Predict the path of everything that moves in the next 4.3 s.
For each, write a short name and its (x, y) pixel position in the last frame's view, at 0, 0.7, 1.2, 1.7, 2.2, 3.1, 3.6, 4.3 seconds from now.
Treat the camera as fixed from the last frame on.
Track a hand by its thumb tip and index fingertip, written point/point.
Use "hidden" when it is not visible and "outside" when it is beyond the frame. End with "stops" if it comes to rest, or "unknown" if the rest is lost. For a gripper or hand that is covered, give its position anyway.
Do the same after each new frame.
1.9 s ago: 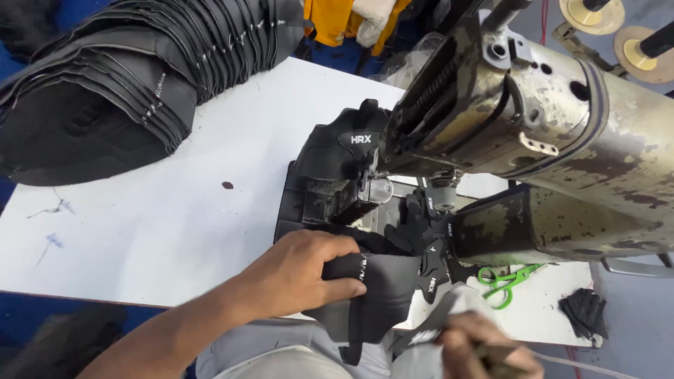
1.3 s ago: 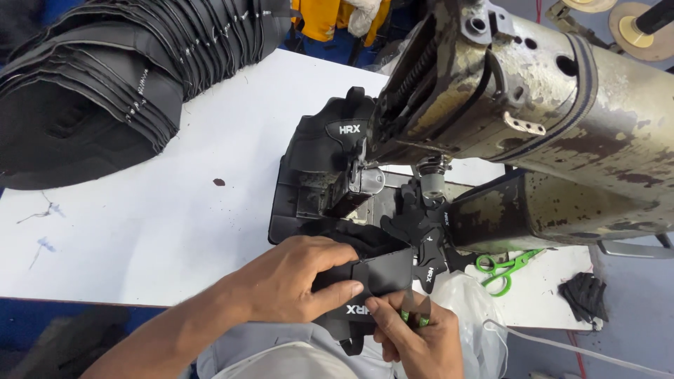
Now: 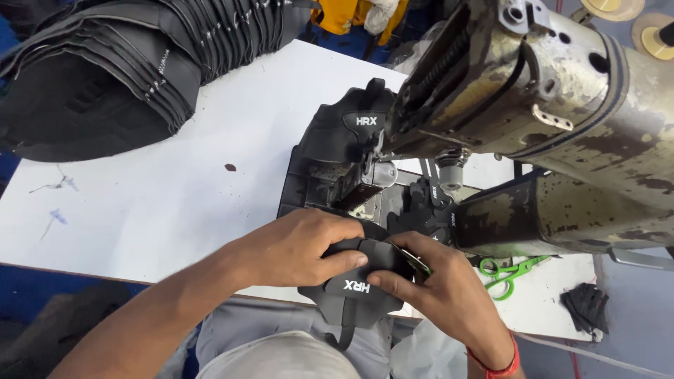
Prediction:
black shoe upper: (356, 274) (353, 273) (354, 274) (353, 272) (359, 255) (354, 209) (360, 194) (352, 192)
black HRX logo patch: (356, 284) (356, 281) (356, 282) (353, 283) (356, 269) (358, 215) (362, 195) (355, 188)
green-handled thread snips: (413, 261) (416, 259) (418, 260) (416, 254) (416, 242) hidden hidden (414, 185)
left hand: (360, 263)/(346, 256) (359, 260)/(350, 257) (361, 261)/(352, 253) (352, 257)/(343, 253) (355, 237)/(344, 239) (356, 180)/(353, 183) (356, 170)/(357, 167) (335, 163)/(340, 140)
right hand: (366, 278)/(385, 243) (367, 275)/(389, 248) (370, 278)/(391, 252) (376, 281)/(399, 249) (375, 265)/(407, 231) (381, 211)/(390, 185) (389, 191)/(396, 176) (403, 200)/(382, 174)

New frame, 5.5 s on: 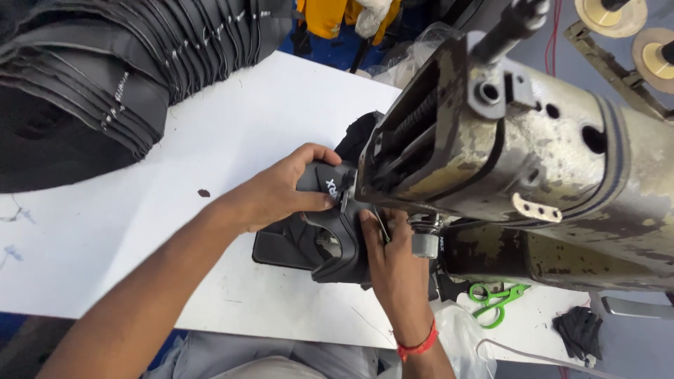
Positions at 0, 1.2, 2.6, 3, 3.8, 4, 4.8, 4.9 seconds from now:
black shoe upper: (358, 137) (358, 137) (358, 137) (239, 222) (250, 192) (320, 73) hidden hidden
black shoe upper: (332, 223) (341, 199) (340, 246) (340, 246) (314, 262) (326, 232) (333, 242) (335, 244)
black HRX logo patch: (331, 189) (333, 176) (339, 225) (339, 225) hidden hidden hidden hidden
green-handled thread snips: (382, 225) hidden (465, 308) (431, 291) (353, 251) (330, 240) (405, 238) (403, 233)
left hand: (334, 209)/(338, 171) (328, 194)/(319, 154) (313, 165)/(310, 161) (264, 186)/(241, 173) (235, 213)/(221, 207) (215, 135)/(187, 122) (327, 219)/(319, 205) (325, 212)/(312, 218)
right hand: (367, 219)/(381, 213) (397, 200)/(397, 189) (448, 303)/(434, 292) (447, 319)/(433, 298) (286, 211)/(314, 208) (308, 244)/(340, 224) (393, 221)/(369, 216) (387, 215)/(363, 211)

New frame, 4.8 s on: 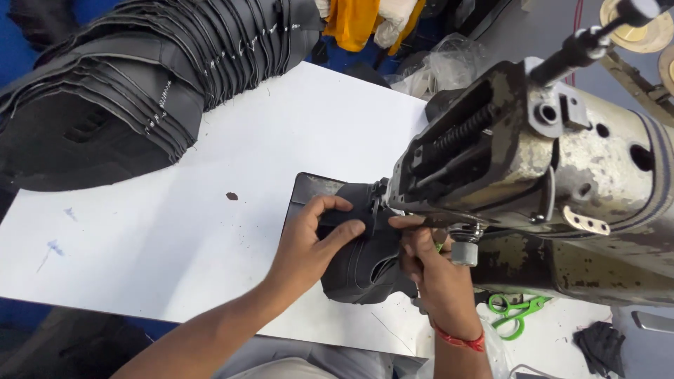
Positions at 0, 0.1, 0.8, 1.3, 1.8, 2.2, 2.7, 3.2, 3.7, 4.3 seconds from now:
green-handled thread snips: (437, 245) (434, 241) (421, 245) (426, 244) (422, 244) (419, 243) (421, 241) (438, 247) (433, 241) (434, 261)
left hand: (360, 225)/(350, 210) (357, 218)/(341, 223) (362, 235)/(346, 225) (360, 236)/(351, 223) (358, 239)/(354, 223) (357, 229)/(363, 221) (364, 235)/(364, 221) (364, 234)/(363, 222) (363, 235)/(363, 228) (362, 237)/(357, 233)
right hand: (426, 229)/(399, 223) (419, 222)/(392, 217) (389, 233)/(400, 239) (398, 230)/(407, 230) (385, 235)/(393, 231) (386, 235)/(388, 236) (386, 235)/(389, 236) (407, 239)/(405, 227) (399, 237)/(396, 229) (423, 229)/(413, 222)

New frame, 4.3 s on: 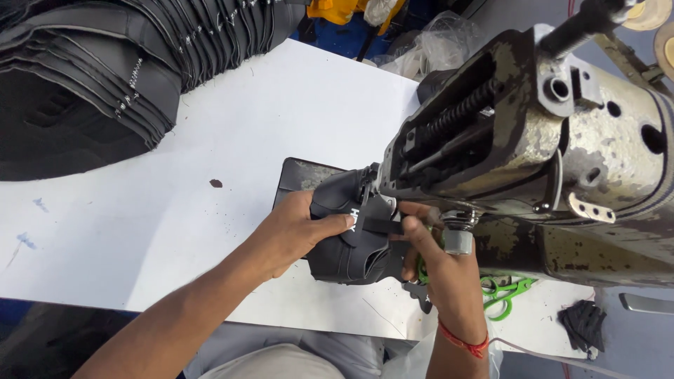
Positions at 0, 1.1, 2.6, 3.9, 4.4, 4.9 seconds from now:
black shoe upper: (348, 232) (346, 219) (356, 187) (352, 178) (355, 180) (352, 195)
black HRX logo patch: (354, 220) (354, 209) (362, 181) (362, 168) stops
green-handled thread snips: (427, 247) (418, 225) (379, 269) (395, 259) (432, 267) (419, 254)
left hand: (353, 224)/(347, 220) (353, 211)/(353, 202) (360, 202)/(351, 151) (355, 175)/(356, 161) (348, 154)/(345, 184) (344, 158)/(346, 185)
right hand: (415, 215)/(405, 208) (387, 218)/(387, 204) (357, 247)/(374, 218) (365, 236)/(385, 203) (407, 247)/(425, 227) (381, 250)/(405, 219)

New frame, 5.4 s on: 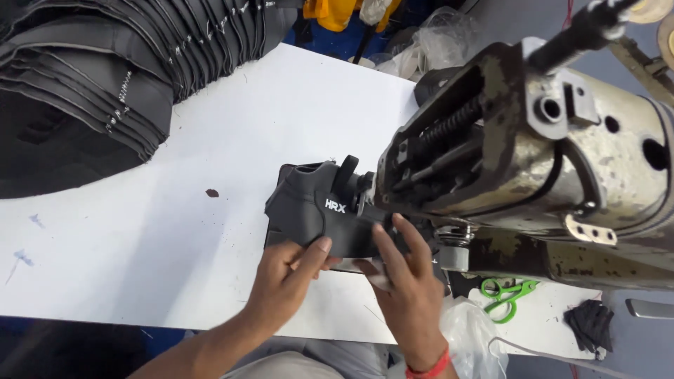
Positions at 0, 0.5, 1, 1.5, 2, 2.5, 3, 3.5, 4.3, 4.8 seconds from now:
black shoe upper: (319, 213) (317, 217) (327, 219) (328, 218) (337, 221) (345, 205) (353, 175) (352, 169) (334, 184) (334, 184)
black HRX logo patch: (335, 206) (330, 212) (335, 212) (343, 208) (346, 213) (351, 198) (357, 181) (364, 163) (352, 176) (352, 176)
black shoe upper: (61, 145) (61, 145) (61, 145) (61, 145) (61, 145) (61, 145) (61, 145) (61, 145) (61, 145) (53, 212)
green-handled thread snips: (374, 274) (360, 264) (359, 269) (360, 264) (382, 251) (370, 241) hidden hidden (480, 256) (468, 300)
left hand: (326, 245)/(321, 275) (317, 241)/(332, 268) (329, 197)/(332, 156) (340, 217)/(350, 187) (343, 218)/(347, 187) (351, 191)/(364, 171) (363, 176)/(389, 157) (375, 146)/(373, 125) outside outside
right hand: (361, 267)/(383, 233) (378, 274)/(371, 220) (382, 251)/(367, 223) (387, 249)/(372, 218) (390, 236)/(377, 203) (396, 239)/(387, 206) (398, 240)/(387, 208) (383, 301)/(381, 291) (456, 246)/(460, 228) (439, 291)/(438, 282)

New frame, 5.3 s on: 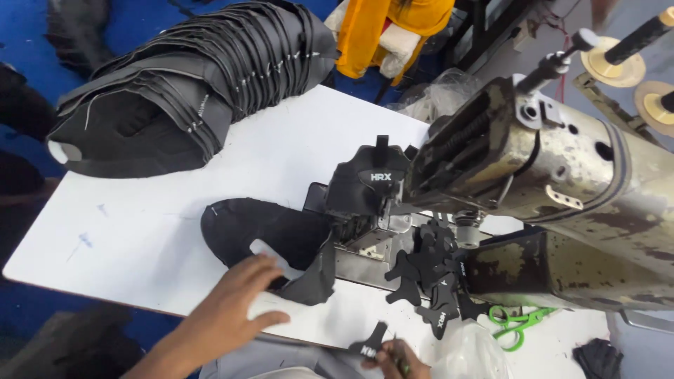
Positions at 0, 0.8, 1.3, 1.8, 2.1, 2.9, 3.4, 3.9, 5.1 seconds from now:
black shoe upper: (274, 247) (373, 321) (386, 306) (377, 308) (395, 309) (395, 308) (389, 304) (386, 305) (383, 302)
black HRX logo patch: (371, 345) (431, 349) (460, 319) (411, 328) (432, 309) (396, 335) (384, 334) (388, 322) (388, 308)
green-handled thread snips: (400, 358) (492, 341) (510, 345) (468, 338) (493, 321) (449, 339) (436, 369) (435, 348) (486, 331)
left hand: (283, 308)/(275, 267) (344, 323)/(361, 297) (390, 289)/(380, 278) (251, 201)/(260, 199) (22, 250)/(24, 259) (379, 334)/(385, 308) (389, 296)/(385, 282) (395, 303)/(389, 286) (392, 287)/(380, 277)
right hand: (383, 350)/(383, 351) (446, 342)/(443, 333) (477, 326)/(473, 322) (431, 330)/(432, 326) (453, 310)/(450, 310) (416, 333)/(422, 321) (405, 339)/(404, 340) (402, 320)/(400, 328) (451, 301)/(460, 288)

